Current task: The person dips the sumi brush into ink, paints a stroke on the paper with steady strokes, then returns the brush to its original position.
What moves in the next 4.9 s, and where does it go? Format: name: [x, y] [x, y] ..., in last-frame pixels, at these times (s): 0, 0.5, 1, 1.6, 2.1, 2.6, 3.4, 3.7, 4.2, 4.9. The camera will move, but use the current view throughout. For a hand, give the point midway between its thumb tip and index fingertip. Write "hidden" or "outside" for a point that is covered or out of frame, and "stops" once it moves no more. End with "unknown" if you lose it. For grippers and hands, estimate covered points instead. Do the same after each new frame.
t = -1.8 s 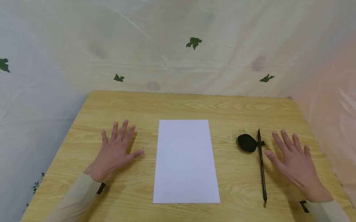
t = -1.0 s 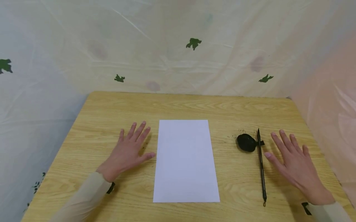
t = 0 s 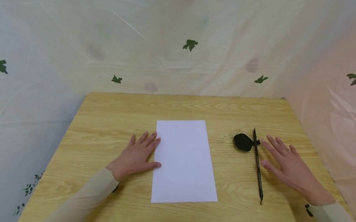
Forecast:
dark sumi calligraphy brush: [258, 166] [258, 166] [258, 166] [257, 165] [256, 165] [256, 165] [260, 161] [261, 158] [265, 153] [280, 142]
right hand: [262, 151] [260, 155] [259, 161] [255, 164] [256, 165] [257, 166] [263, 161] [263, 158] [266, 151] [271, 138]

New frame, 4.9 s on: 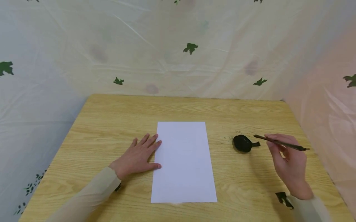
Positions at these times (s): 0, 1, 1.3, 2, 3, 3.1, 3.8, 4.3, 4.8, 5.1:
dark sumi calligraphy brush: [279, 142] [277, 130] [275, 128] [271, 128] [273, 129] [275, 129] [284, 130] [279, 128] [274, 129] [274, 128]
right hand: [269, 139] [271, 130] [268, 128] [266, 128] [269, 128] [270, 128] [279, 128] [276, 128] [272, 128] [272, 127]

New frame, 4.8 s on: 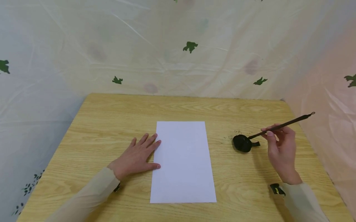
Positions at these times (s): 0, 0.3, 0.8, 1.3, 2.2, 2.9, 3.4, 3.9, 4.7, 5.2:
dark sumi calligraphy brush: [274, 129] [274, 128] [278, 128] [284, 128] [285, 128] [286, 128] [288, 128] [292, 129] stops
right hand: [272, 128] [272, 127] [276, 127] [280, 127] [282, 127] [282, 127] [285, 127] [289, 128] stops

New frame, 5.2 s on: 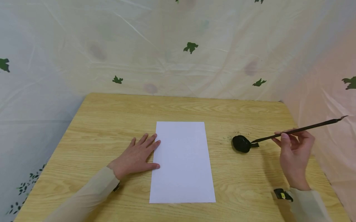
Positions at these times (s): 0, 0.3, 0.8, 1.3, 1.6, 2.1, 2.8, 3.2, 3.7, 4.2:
dark sumi calligraphy brush: [291, 131] [288, 132] [290, 132] [291, 132] [296, 133] [290, 132] [267, 131] [252, 131] [236, 131] [221, 132]
right hand: [288, 131] [284, 131] [286, 131] [287, 132] [291, 132] [283, 131] [263, 131] [246, 132] [230, 133] [216, 134]

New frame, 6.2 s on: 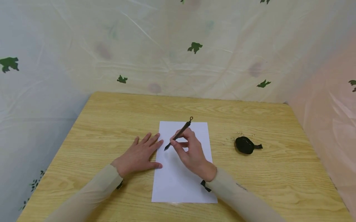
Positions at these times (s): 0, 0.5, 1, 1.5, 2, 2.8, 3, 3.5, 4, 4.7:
dark sumi calligraphy brush: [177, 136] [173, 136] [171, 137] [169, 138] [170, 138] [172, 139] [173, 139] [175, 139] [177, 139] [180, 140]

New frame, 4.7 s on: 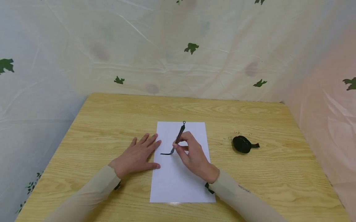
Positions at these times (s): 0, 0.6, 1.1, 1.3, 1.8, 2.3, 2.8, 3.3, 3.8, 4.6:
dark sumi calligraphy brush: [177, 139] [180, 139] [182, 139] [182, 139] [184, 139] [185, 138] [187, 138] [188, 139] [190, 139] [192, 139]
right hand: [175, 143] [178, 142] [179, 142] [180, 142] [181, 142] [183, 142] [184, 142] [186, 142] unknown

